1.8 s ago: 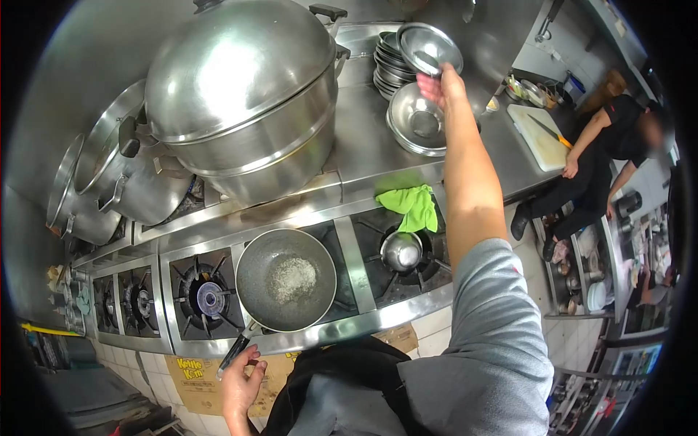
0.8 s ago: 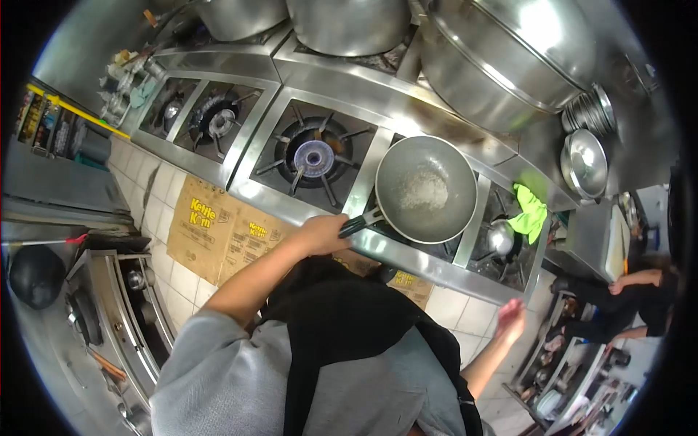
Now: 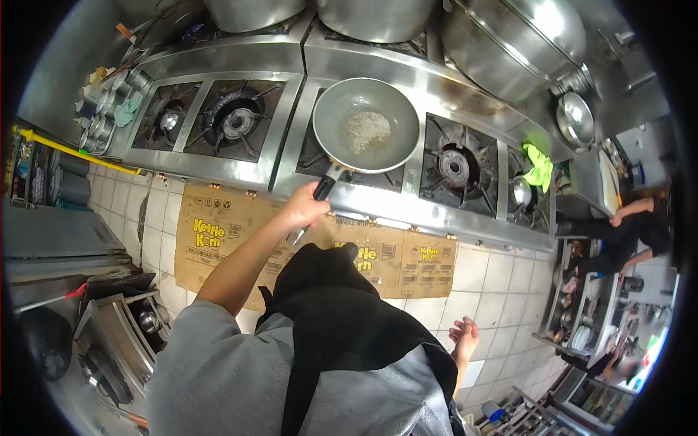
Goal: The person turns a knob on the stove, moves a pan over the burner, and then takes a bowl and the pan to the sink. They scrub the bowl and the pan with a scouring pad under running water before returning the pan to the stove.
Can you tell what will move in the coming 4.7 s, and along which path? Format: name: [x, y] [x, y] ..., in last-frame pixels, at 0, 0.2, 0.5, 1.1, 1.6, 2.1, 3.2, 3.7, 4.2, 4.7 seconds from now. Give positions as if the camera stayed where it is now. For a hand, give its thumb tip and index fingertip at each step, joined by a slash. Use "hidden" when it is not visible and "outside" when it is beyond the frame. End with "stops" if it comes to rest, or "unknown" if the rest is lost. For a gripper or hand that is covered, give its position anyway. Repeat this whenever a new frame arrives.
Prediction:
brass stove knob: hidden [328, 213] [328, 213] [328, 213] [333, 215] [323, 210] [290, 218] stops
left hand: [329, 203]/[325, 196] [330, 199]/[322, 197] [311, 205]/[314, 212] [211, 277]/[210, 270] [184, 296]/[183, 295] [186, 299]/[184, 299] [55, 324]/[58, 317] [46, 307]/[52, 304] [41, 307]/[47, 309] [48, 313]/[52, 310]
right hand: [468, 317]/[464, 315] [453, 327]/[450, 324] [411, 341]/[407, 339] [322, 289]/[330, 292] [332, 216]/[358, 215] [326, 209]/[340, 214] [213, 277]/[220, 273] [190, 275]/[200, 268] [188, 272]/[195, 267] [186, 271]/[193, 266]

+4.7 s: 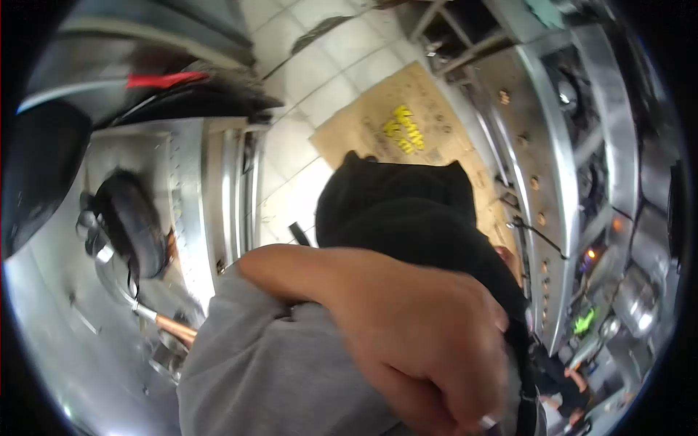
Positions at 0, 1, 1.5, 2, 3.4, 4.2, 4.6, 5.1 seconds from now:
left hand: outside/[420, 404] [388, 95]/[378, 104] [412, 72]/[404, 79] [387, 45]/[381, 42] [407, 8]/[406, 13] [444, 21]/[442, 21] stops
right hand: [490, 250]/[491, 246] [486, 190]/[477, 177] [427, 218]/[418, 210] [329, 184]/[344, 176] [561, 91]/[568, 101] [549, 68]/[559, 79] stops

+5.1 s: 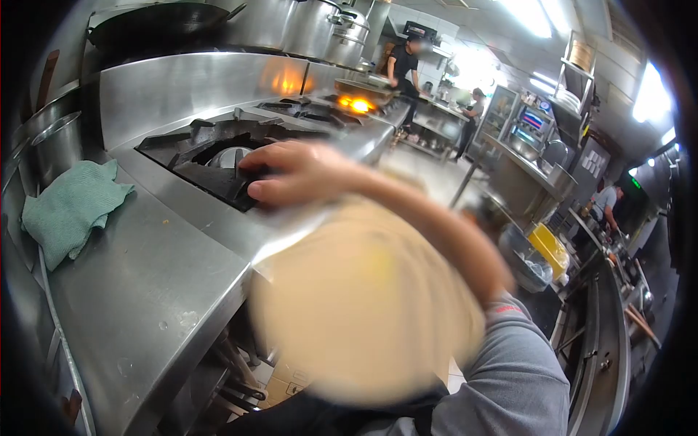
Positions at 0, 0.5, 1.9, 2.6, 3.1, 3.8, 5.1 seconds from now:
round white plastic tub: hidden hidden hidden outside outside [599, 114] [152, 99]
clear round plastic lid: hidden hidden hidden hidden hidden [602, 76] [104, 29]
left hand: [175, 398]/[171, 397] [174, 394]/[169, 393] [179, 422]/[169, 415] outside unknown
right hand: [256, 189]/[253, 163] [257, 186]/[252, 161] [259, 188]/[254, 163] [278, 188]/[269, 151] [299, 196]/[289, 160] unknown

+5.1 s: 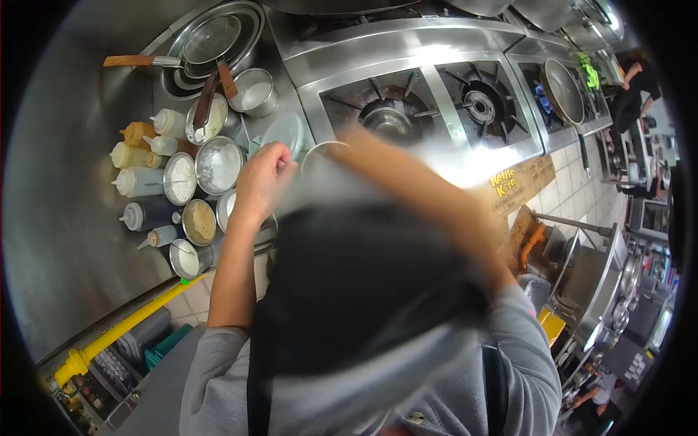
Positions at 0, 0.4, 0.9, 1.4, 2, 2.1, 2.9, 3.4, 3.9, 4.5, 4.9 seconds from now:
grey frying pan with black handle: [563, 92] [563, 92] [563, 92] [563, 92] [563, 92] [563, 92] [565, 96] [561, 96] [546, 79] stops
clear round plastic lid: [284, 137] [270, 135] hidden hidden hidden hidden hidden hidden hidden hidden hidden
steel wool scouring pad: hidden hidden hidden [561, 254] [574, 305] [581, 304] hidden hidden [556, 287] [554, 310] [551, 326]
left hand: [292, 161]/[282, 159] [281, 165]/[270, 164] [317, 192]/[313, 187] [444, 220]/[445, 213] [518, 285]/[520, 278] [519, 278]/[522, 271] [580, 146]/[577, 155] [573, 137]/[571, 143] [554, 120]/[549, 127] [542, 166]/[539, 171] [531, 148]/[521, 152]
right hand: [341, 172]/[322, 147] [335, 171]/[331, 148] [461, 158]/[460, 150] [573, 263]/[564, 243] [577, 305]/[574, 294] [581, 305]/[579, 300] [489, 343]/[486, 346] [534, 304]/[531, 305] [558, 288]/[556, 287] [548, 309]/[544, 311] [556, 320]/[551, 326]

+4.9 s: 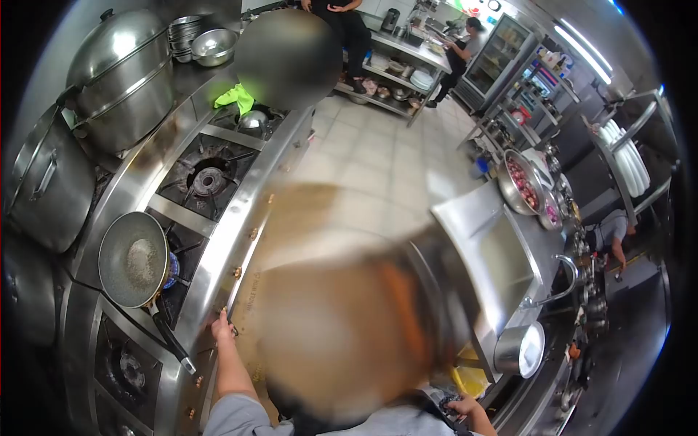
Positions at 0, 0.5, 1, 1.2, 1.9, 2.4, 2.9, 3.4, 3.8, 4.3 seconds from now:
grey frying pan with black handle: [134, 259] [134, 259] [134, 259] [134, 259] [134, 259] [134, 259] [134, 259] [143, 251] [143, 240] [132, 258]
steel wool scouring pad: [450, 405] [441, 400] [443, 399] [443, 399] [448, 400] hidden hidden hidden [415, 399] [416, 391]
left hand: [222, 306]/[224, 316] [220, 307]/[222, 311] [221, 305]/[225, 309] [222, 306]/[225, 309] [222, 305]/[226, 308] [251, 324]/[250, 325] [162, 349]/[178, 350] [180, 329]/[179, 334] [161, 322]/[165, 328] [148, 343]/[157, 347]
right hand: [445, 404]/[458, 395] [434, 407]/[447, 397] [438, 407]/[452, 396] [438, 406]/[452, 396] [440, 406]/[454, 393] [436, 401]/[445, 390] [427, 395]/[432, 384] [417, 396]/[421, 385] [413, 402]/[418, 391] [415, 394]/[418, 384]

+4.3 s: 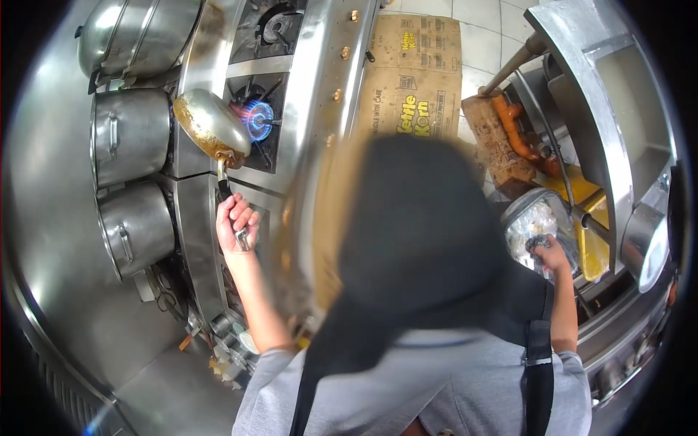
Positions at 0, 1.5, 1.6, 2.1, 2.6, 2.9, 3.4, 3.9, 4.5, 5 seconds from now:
grey frying pan with black handle: [212, 128] [232, 126] [232, 126] [232, 126] [232, 126] [232, 126] [232, 126] [231, 126] outside hidden
steel wool scouring pad: [538, 244] hidden hidden hidden hidden hidden hidden hidden [586, 217] [618, 241]
left hand: [229, 195]/[236, 195] [313, 166]/[312, 166] [320, 155]/[323, 156] [331, 132]/[337, 139] [329, 134]/[336, 140] [330, 136]/[336, 139] [354, 156]/[344, 152] [256, 176]/[262, 176] [370, 35]/[357, 35] outside
right hand: [535, 248]/[541, 236] [553, 240]/[564, 224] [556, 252]/[564, 239] [555, 306]/[559, 301] [555, 285]/[560, 282] [554, 286]/[560, 282] [551, 273]/[556, 266] [537, 186]/[544, 171] [573, 190]/[582, 183] [603, 182]/[610, 179]

